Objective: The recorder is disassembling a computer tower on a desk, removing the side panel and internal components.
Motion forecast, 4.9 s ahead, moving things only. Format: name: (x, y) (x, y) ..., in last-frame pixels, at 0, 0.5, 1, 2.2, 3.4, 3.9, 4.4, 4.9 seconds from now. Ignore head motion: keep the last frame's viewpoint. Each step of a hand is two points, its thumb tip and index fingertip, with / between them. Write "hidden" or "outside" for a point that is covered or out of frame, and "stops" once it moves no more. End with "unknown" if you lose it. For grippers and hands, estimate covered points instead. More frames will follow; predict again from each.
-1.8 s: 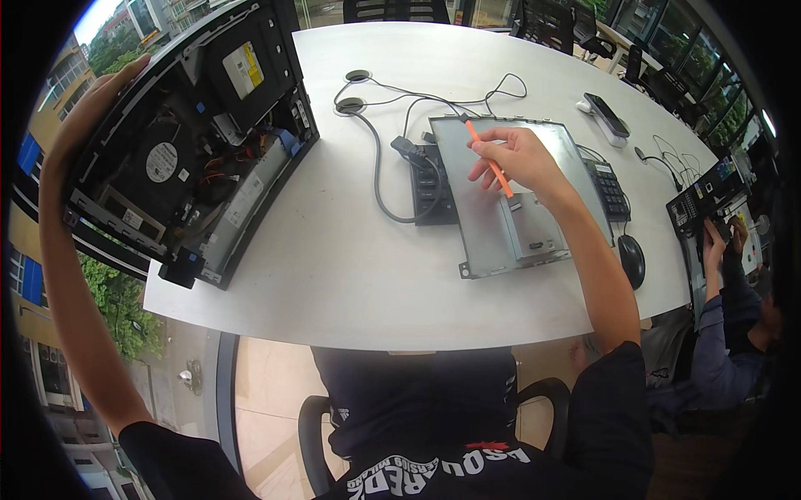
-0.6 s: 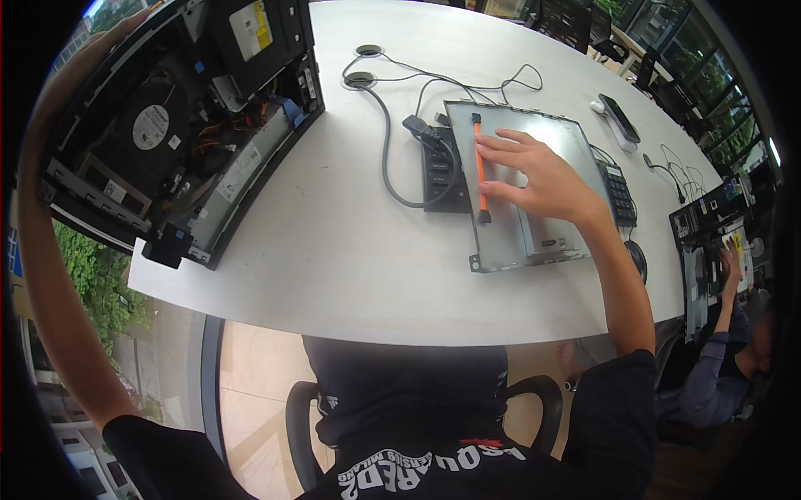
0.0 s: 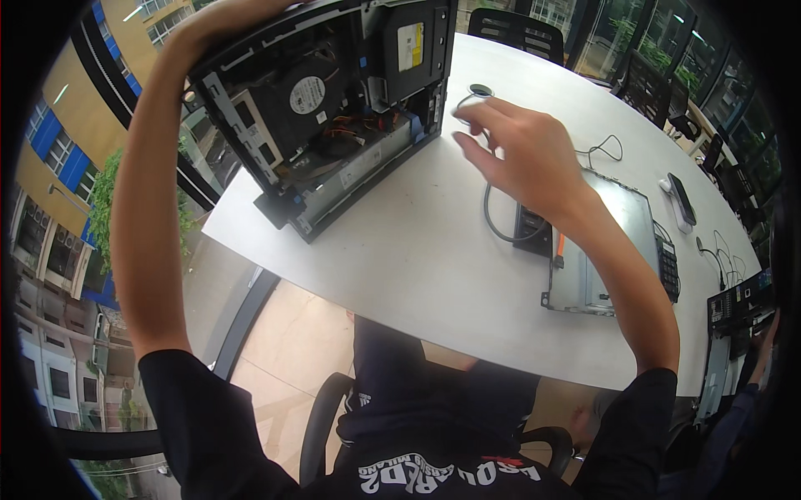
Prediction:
black computer tower: (332, 106) (327, 101) (325, 101) (332, 86) stops
left hand: outside outside/(295, 25) outside/(296, 25) (394, 112)/(364, 81) (356, 59)/(335, 66) (346, 58)/(324, 71) (342, 61)/(323, 69) (345, 62)/(329, 76)
right hand: (464, 139)/(464, 118) (372, 85)/(358, 46) (367, 86)/(362, 54) (440, 369)/(431, 359) (429, 402)/(424, 390) (432, 401)/(427, 390) stops

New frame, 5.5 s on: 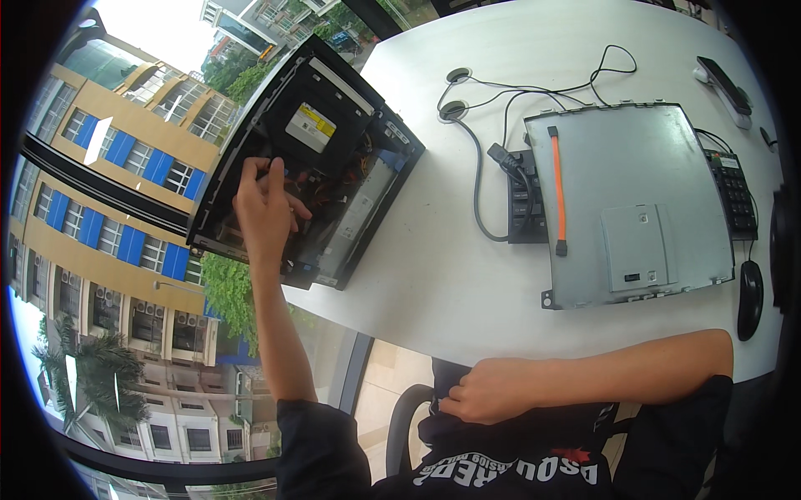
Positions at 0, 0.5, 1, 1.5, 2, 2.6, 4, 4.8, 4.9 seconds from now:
slim optical drive: (315, 124) (315, 126) (316, 124) (328, 133) (397, 166) (596, 100) (621, 150) stops
left hand: (278, 162)/(280, 170) (278, 161)/(279, 169) (279, 155)/(280, 150) (290, 164)/(288, 159) (328, 188)/(332, 181) (522, 111)/(519, 94) (565, 178)/(569, 134) (585, 176)/(578, 139) (575, 171)/(567, 133)
right hand: (467, 408)/(466, 402) (466, 410)/(465, 403) (468, 413)/(464, 400) (465, 408)/(464, 402) (460, 412)/(459, 402) (455, 410)/(456, 401) (451, 411)/(456, 401) (474, 408)/(467, 400) (473, 409)/(467, 400)

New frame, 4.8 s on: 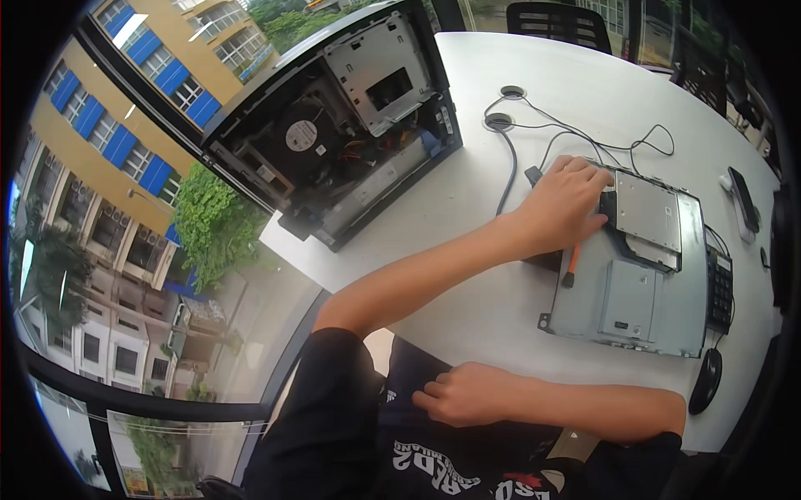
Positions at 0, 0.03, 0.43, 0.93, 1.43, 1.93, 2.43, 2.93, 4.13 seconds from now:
left hand: (602, 222)/(608, 188) (596, 215)/(601, 180) (410, 123)/(406, 104) (413, 122)/(399, 104) (410, 111)/(390, 105) (412, 115)/(392, 107) (413, 121)/(388, 111) (421, 117)/(397, 110) (412, 109)/(397, 110)

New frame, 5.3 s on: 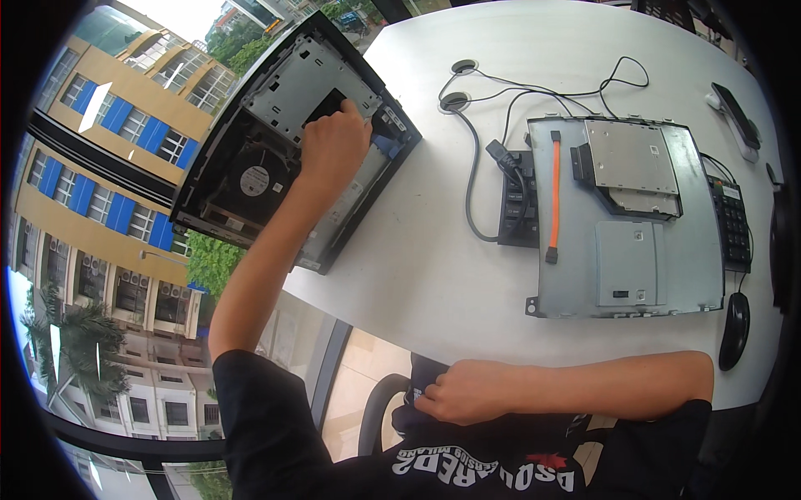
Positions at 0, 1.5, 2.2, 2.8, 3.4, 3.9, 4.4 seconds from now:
metal drive cage with blue latch: (315, 100) (522, 159) (546, 146) (605, 134) (656, 187) (665, 182) (656, 179)
left hand: (368, 124)/(345, 125) (497, 147)/(480, 153) (423, 91)/(500, 122) (617, 274)/(588, 212) (662, 286)/(649, 227) (677, 265)/(670, 208) (331, 131)/(312, 128)
right hand: (444, 408)/(440, 399) (432, 407)/(430, 396) (430, 407)/(432, 395) (430, 405)/(431, 395) (427, 405)/(426, 394) (443, 406)/(435, 393) (450, 406)/(442, 397)

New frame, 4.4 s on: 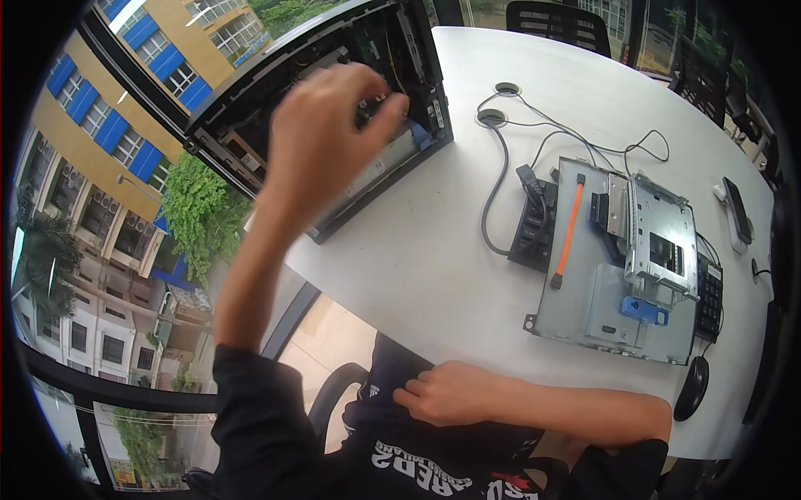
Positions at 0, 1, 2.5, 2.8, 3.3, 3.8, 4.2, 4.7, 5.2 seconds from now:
black computer tower: (323, 115) (335, 124) (353, 126) (348, 127) stops
left hand: (397, 100)/(376, 90) (273, 58)/(245, 64) (280, 46)/(252, 50) (276, 48)/(253, 52) (271, 57)/(246, 47) stops
right hand: (418, 405)/(411, 395) (421, 404)/(408, 390) (366, 144)/(384, 111) (375, 148)/(390, 115) (380, 144)/(390, 108) stops

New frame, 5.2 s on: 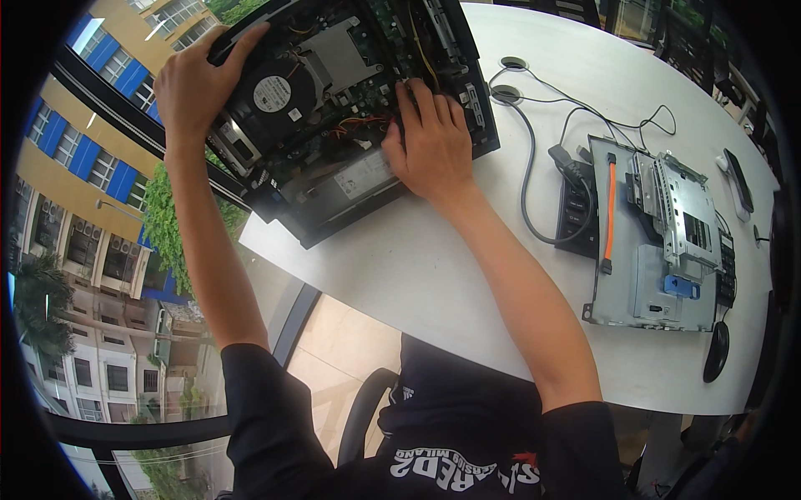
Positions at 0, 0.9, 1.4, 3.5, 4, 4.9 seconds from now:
left hand: (261, 36)/(224, 32) (271, 20)/(239, 32) (269, 21)/(238, 33) (275, 18)/(240, 16) (268, 32)/(235, 26) outside
right hand: (393, 129)/(406, 89) (396, 124)/(408, 90) (394, 123)/(406, 88) (399, 134)/(409, 105) (398, 135)/(411, 106) (391, 144)/(403, 116)

